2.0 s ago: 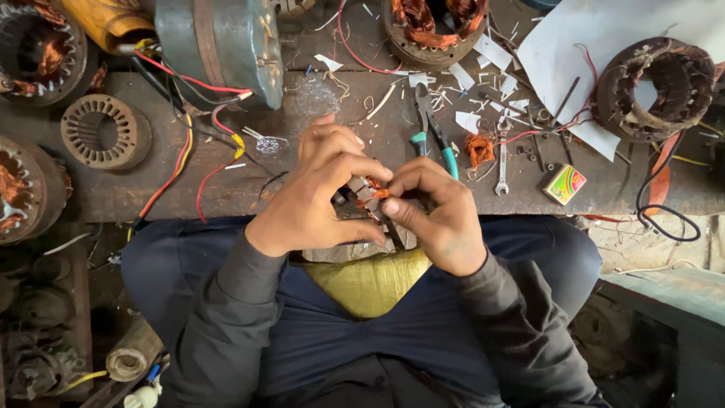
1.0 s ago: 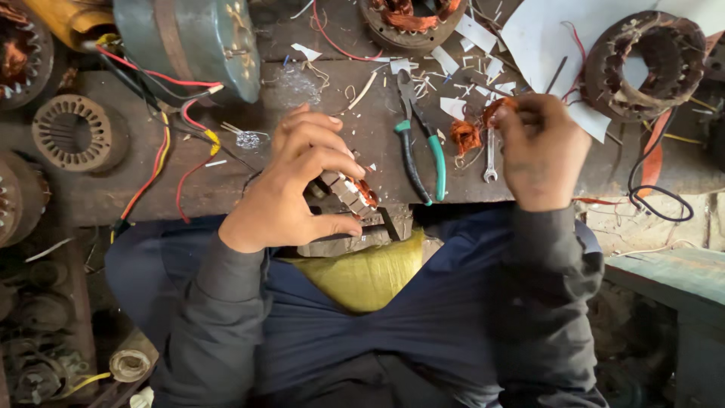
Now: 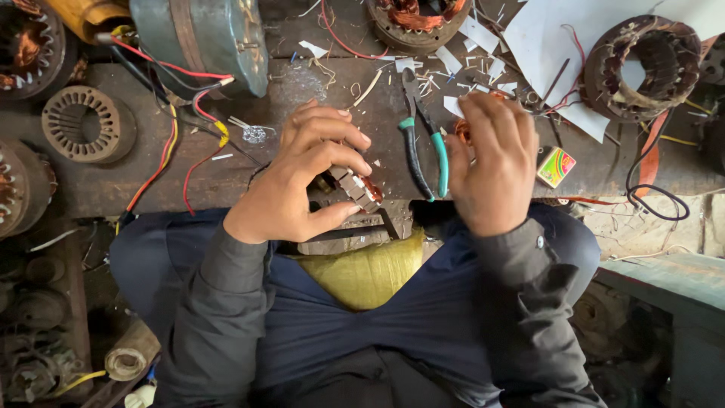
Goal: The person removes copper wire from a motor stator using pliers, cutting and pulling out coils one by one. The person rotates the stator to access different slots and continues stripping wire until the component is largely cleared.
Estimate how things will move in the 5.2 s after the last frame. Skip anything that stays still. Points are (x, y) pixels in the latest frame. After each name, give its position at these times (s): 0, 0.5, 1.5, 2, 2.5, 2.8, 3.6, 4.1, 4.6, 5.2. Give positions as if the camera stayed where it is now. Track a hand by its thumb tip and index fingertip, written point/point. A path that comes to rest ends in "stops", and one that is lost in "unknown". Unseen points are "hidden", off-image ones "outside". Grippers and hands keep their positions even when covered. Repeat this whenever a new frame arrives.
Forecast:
copper-wound fan stator with shaft: (349, 185) (352, 174) (353, 159) (359, 158) (357, 145) (343, 151) (347, 138) (351, 149) (353, 148) (356, 145)
left hand: (352, 208)/(359, 174) (362, 195)/(360, 143) (370, 178)/(356, 112) (377, 180)/(357, 107) (374, 159)/(348, 116) (361, 160)/(332, 126) (367, 150)/(352, 102) (368, 159)/(358, 126) (370, 155)/(364, 122) (367, 153)/(367, 116)
right hand: (453, 138)/(463, 108) (370, 206)/(386, 179) (379, 185)/(389, 164) (388, 187)/(395, 162) (386, 162)/(397, 141) (375, 160)/(377, 148) (386, 145)/(385, 135) (386, 146)/(387, 139) (380, 146)/(387, 131) (382, 142)/(387, 126)

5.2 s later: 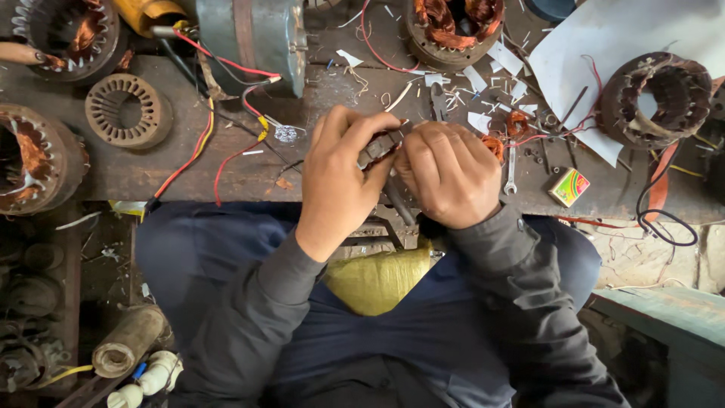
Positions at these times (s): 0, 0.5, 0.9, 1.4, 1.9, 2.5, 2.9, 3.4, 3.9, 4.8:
copper-wound fan stator with shaft: (379, 147) (384, 154) (377, 151) (378, 151) (361, 152) (360, 160) (372, 164) (384, 172) (386, 171) (378, 159)
green-handled cutting pliers: (439, 110) (439, 110) (439, 110) (439, 110) (447, 149) (463, 144) (439, 239) (418, 246) (423, 243) (430, 254)
left hand: (388, 156)/(393, 120) (376, 167)/(391, 121) (379, 160)/(391, 119) (377, 163)/(390, 121) (371, 150)/(359, 118) (382, 170)/(365, 135) (389, 171)/(377, 140) (393, 179)/(396, 148) (392, 180)/(396, 148) (394, 165)/(381, 137)
right hand: (404, 146)/(412, 131) (405, 155)/(417, 144) (411, 153)/(418, 142) (414, 157)/(408, 140) (450, 157)/(455, 143) (467, 170)/(475, 163) (428, 272)/(426, 247) (422, 268)/(399, 256) (430, 261)/(406, 255) (433, 305)/(423, 289)

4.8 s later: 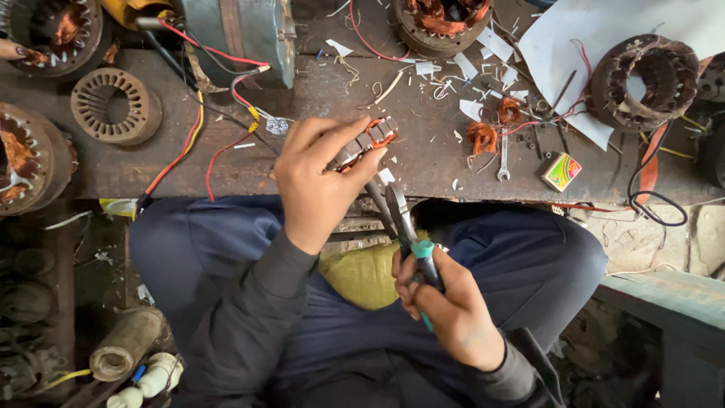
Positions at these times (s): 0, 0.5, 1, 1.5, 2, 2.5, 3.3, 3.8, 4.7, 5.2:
copper-wound fan stator with shaft: (362, 145) (356, 144) (354, 141) (346, 139) (343, 172) (352, 176) (354, 182) (343, 150) (344, 164) (344, 167)
green-handled cutting pliers: (416, 246) (455, 184) (434, 146) (433, 145) (431, 141) (429, 135) stops
small white insulation scrap: (386, 176) (426, 135) (403, 106) (410, 86) stops
left hand: (379, 152)/(366, 121) (375, 151)/(352, 117) (376, 157)/(346, 120) (355, 143)/(327, 97) (367, 173)/(332, 89) (381, 184)/(339, 97) (375, 187)/(365, 114) (348, 162)/(319, 120) (333, 179)/(301, 130) (334, 176)/(302, 128)
right hand: (419, 299)/(408, 283) (456, 217)/(463, 194) (448, 184)/(452, 153) (429, 174)/(442, 146) (362, 182)/(363, 160) (378, 197)/(377, 156) (387, 160)/(394, 159) (425, 136)/(431, 105) (396, 164)/(415, 147) (397, 163)/(418, 127)

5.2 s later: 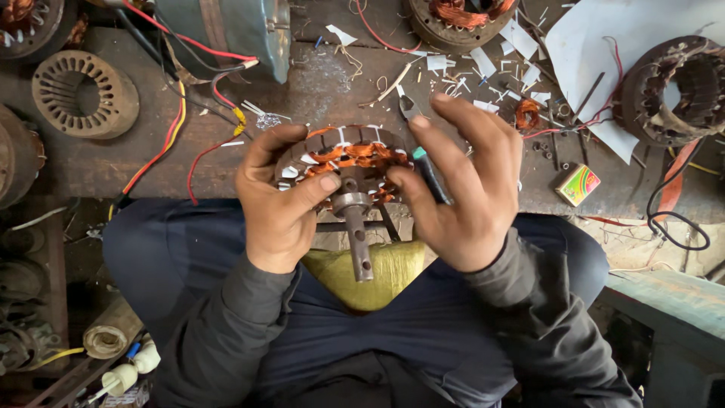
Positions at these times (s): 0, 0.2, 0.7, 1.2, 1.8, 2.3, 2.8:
copper-wound fan stator with shaft: (343, 172) (343, 171) (348, 180) (368, 200) (374, 200) (380, 201) (392, 204)
left hand: (333, 181)/(302, 131) (337, 182)/(304, 133) (355, 193)/(309, 158) (364, 256)/(349, 256) (373, 220)/(316, 163) (375, 204)/(347, 146) (380, 221)/(360, 153)
right hand: (398, 170)/(421, 136) (398, 158)/(417, 145) (372, 247)/(383, 229) (401, 224)/(445, 187) (409, 210)/(432, 159) (428, 183)/(413, 152) (502, 181)/(427, 175)

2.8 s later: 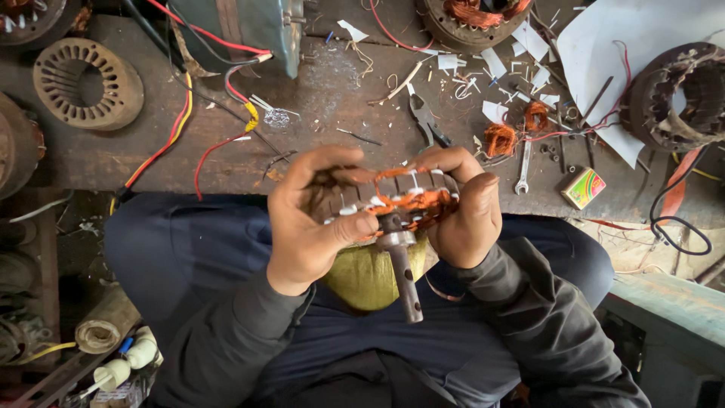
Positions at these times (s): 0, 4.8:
copper-wound fan stator with shaft: (385, 204) (429, 168)
left hand: (372, 222)/(352, 152) (406, 98)/(427, 80)
right hand: (498, 180)/(421, 173) (451, 193)/(455, 157)

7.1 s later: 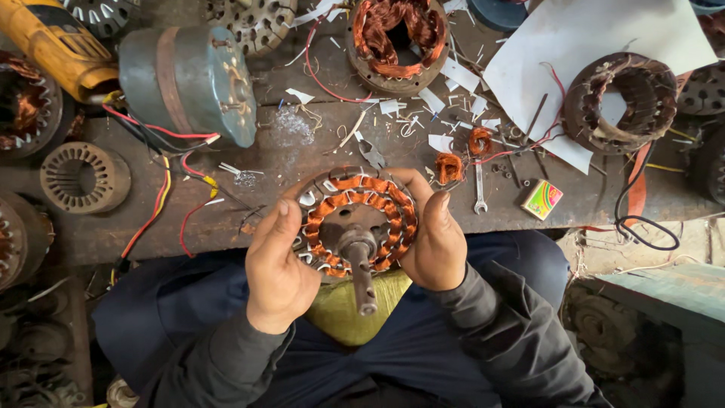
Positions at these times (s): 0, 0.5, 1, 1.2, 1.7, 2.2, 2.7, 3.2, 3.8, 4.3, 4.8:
copper-wound fan stator with shaft: (356, 224) (337, 197) (340, 205) (348, 201) (351, 214) (362, 222) (347, 208) (361, 207) (368, 208) stops
left hand: (283, 201)/(326, 178) (260, 195)/(293, 158) (267, 218)/(288, 169) (285, 224)/(296, 178) (299, 264)/(312, 207) (330, 284)/(330, 224) (301, 228)/(299, 190) (285, 184)/(320, 160) (305, 187)/(331, 160) (304, 186)/(332, 163) (308, 185)/(334, 165)
right hand: (449, 188)/(377, 179) (357, 252)/(396, 193) (410, 216)/(423, 206) (410, 217)/(419, 208) (416, 210)/(430, 196) (383, 265)/(399, 241) (411, 221)/(422, 216) (438, 188)/(405, 173) (442, 198)/(412, 175) stops

